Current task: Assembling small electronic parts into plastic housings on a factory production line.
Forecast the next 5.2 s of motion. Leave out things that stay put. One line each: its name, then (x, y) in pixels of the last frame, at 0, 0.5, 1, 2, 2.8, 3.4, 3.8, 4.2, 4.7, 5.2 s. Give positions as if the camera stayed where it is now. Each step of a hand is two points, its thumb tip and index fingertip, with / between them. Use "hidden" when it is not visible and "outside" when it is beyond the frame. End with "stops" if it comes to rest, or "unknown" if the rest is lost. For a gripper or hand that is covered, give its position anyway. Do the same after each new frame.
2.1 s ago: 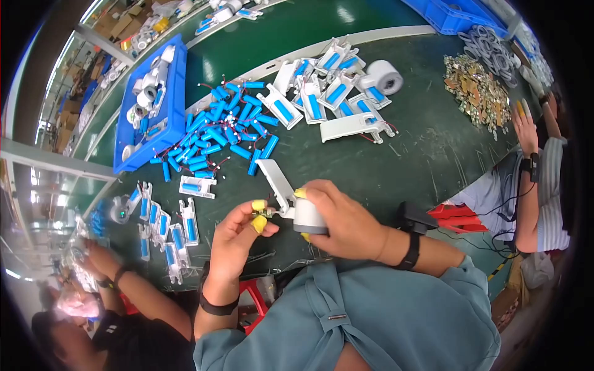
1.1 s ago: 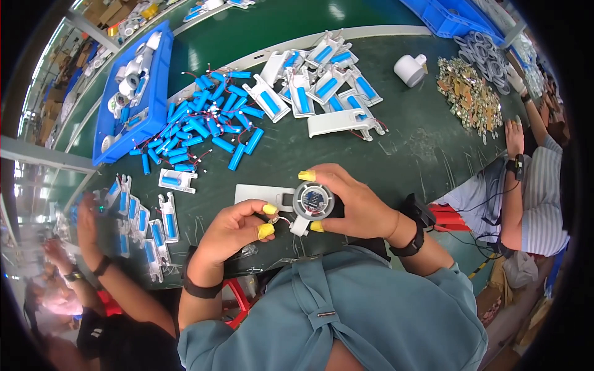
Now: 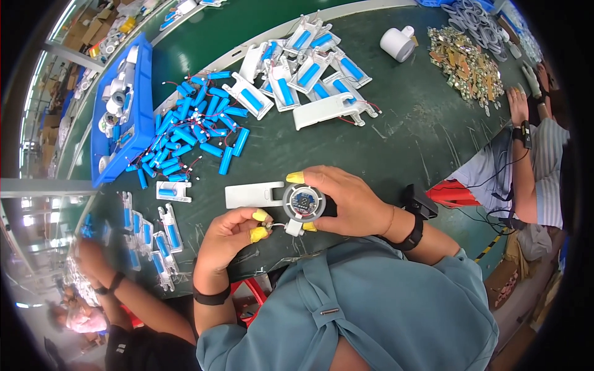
white and grey fan head with wired battery cover: (303, 201) (304, 202) (303, 202) (304, 207) (304, 206) (304, 204) (226, 234) (67, 148) (91, 148) (83, 162)
left hand: (260, 233)/(264, 215) (260, 234)/(262, 217) (260, 236)/(263, 219) (260, 237)/(263, 220) (259, 236)/(261, 219) (259, 233)/(261, 215) (214, 228)/(214, 213) (56, 162)/(57, 155) (98, 150)/(90, 146) (109, 149)/(108, 144)
right hand: (317, 222)/(298, 180) (310, 221)/(294, 179) (312, 221)/(295, 179) (309, 223)/(296, 181) (310, 221)/(295, 180) (310, 219)/(297, 177) (316, 225)/(300, 179) (323, 205)/(308, 181) (330, 209)/(317, 193) (319, 206)/(305, 190)

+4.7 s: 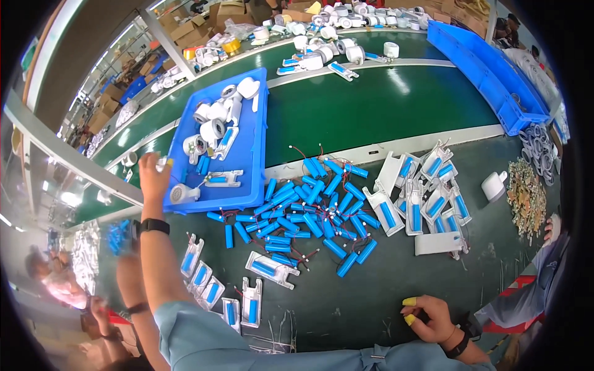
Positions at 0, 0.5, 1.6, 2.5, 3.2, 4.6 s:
white and grey fan head with wired battery cover: (162, 165) (158, 189) stops
white and grey fan head with wired battery cover: (181, 194) (186, 186) (362, 337) (353, 343) (390, 332) (402, 315)
left hand: (165, 168)/(157, 158) (185, 180)/(185, 172) (357, 315)/(362, 303) (338, 328)/(344, 317) (328, 341)/(331, 325) (342, 334)/(355, 327)
right hand: (410, 319)/(406, 305) (403, 316)/(400, 303) (397, 329)/(396, 311) (395, 330)/(396, 313) (376, 343)/(385, 309) (395, 329)/(409, 296)

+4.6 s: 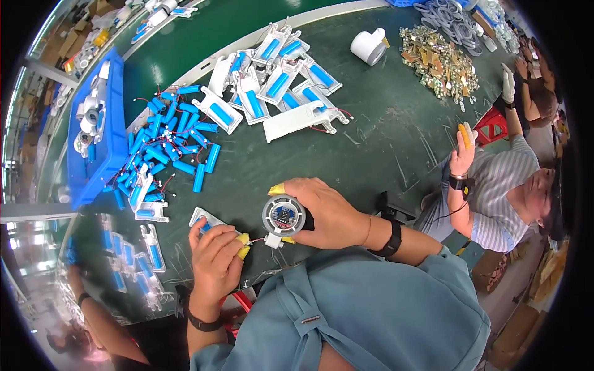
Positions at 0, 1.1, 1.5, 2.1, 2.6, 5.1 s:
white and grey fan head with wired battery cover: (283, 215) (283, 219) (281, 219) (282, 219) (282, 219) (62, 192)
right hand: (293, 234)/(280, 190) (288, 234)/(277, 194) (287, 232)/(275, 195) (286, 232)/(274, 195) (287, 232)/(275, 195) (395, 50)/(385, 29)

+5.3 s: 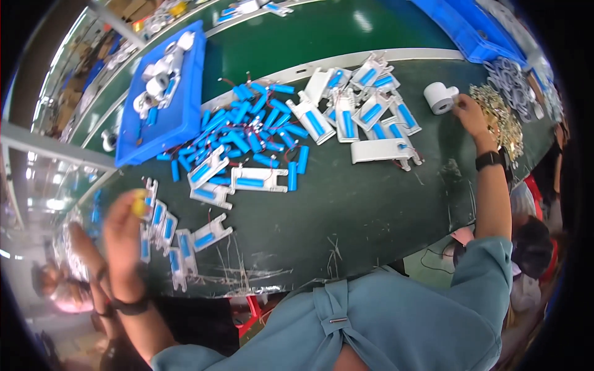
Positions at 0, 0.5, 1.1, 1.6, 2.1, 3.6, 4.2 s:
white fan head with wired circuit board: (439, 97) (444, 155) (375, 204) (368, 205) stops
white cover with blue battery: (211, 234) (215, 231) (298, 259) (329, 261) (333, 264) hidden hidden
left hand: (137, 210)/(139, 197) (204, 222)/(204, 212) (281, 256)/(291, 244) (315, 256)/(321, 246) (317, 259)/(323, 249) (327, 257)/(331, 244) (333, 254)/(332, 242)
right hand: (454, 107)/(454, 100) (472, 142)/(463, 144) (358, 243)/(345, 231) (346, 255)/(336, 254) (347, 255)/(342, 262) (345, 256)/(344, 246) (341, 262)/(347, 251)

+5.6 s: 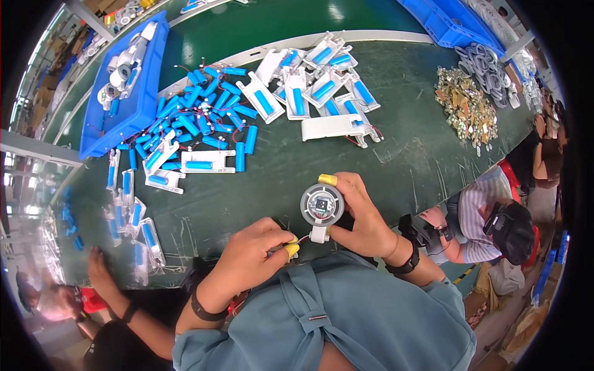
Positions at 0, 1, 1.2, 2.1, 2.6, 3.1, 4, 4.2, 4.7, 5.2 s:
white fan head with wired circuit board: (322, 205) (159, 188) (244, 179) (99, 169) hidden hidden hidden hidden hidden hidden
white cover with blue battery: hidden (130, 219) (194, 213) (95, 193) hidden hidden hidden hidden hidden hidden
white fan head with wired bare blue battery: (108, 96) (108, 96) (108, 96) (108, 96) (108, 96) (109, 94) (124, 137) (232, 190) (259, 229) (249, 223)
left hand: (282, 250)/(291, 239) (91, 201)/(110, 178) (153, 178)/(179, 164) (79, 186)/(83, 179) (82, 151)/(75, 146) (102, 103)/(105, 102) (106, 118)/(113, 116) (197, 173)/(202, 162) (261, 227)/(259, 201) (240, 210)/(235, 191)
right hand: (335, 226)/(324, 179) (281, 227)/(269, 173) (281, 178)/(261, 142) (301, 178)/(289, 169) (292, 189)/(285, 180) (292, 193)/(285, 186) (275, 212)/(267, 188) (277, 214)/(275, 168) (293, 223)/(290, 218) (276, 208)/(273, 191)

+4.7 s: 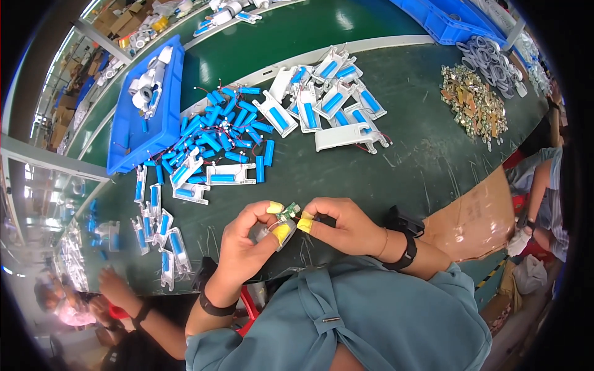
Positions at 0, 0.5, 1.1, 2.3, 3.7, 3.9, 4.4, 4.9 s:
white fan head with wired bare blue battery: (276, 233) (267, 227) (251, 234) (288, 217) (293, 217) stops
left hand: (278, 233)/(276, 208) (260, 218)/(254, 200) (220, 210)/(219, 203) (257, 254)/(258, 238) stops
right hand: (309, 228)/(305, 223) (292, 214)/(288, 199) (255, 254)/(253, 211) (298, 238)/(291, 197) (306, 236)/(294, 195) unknown

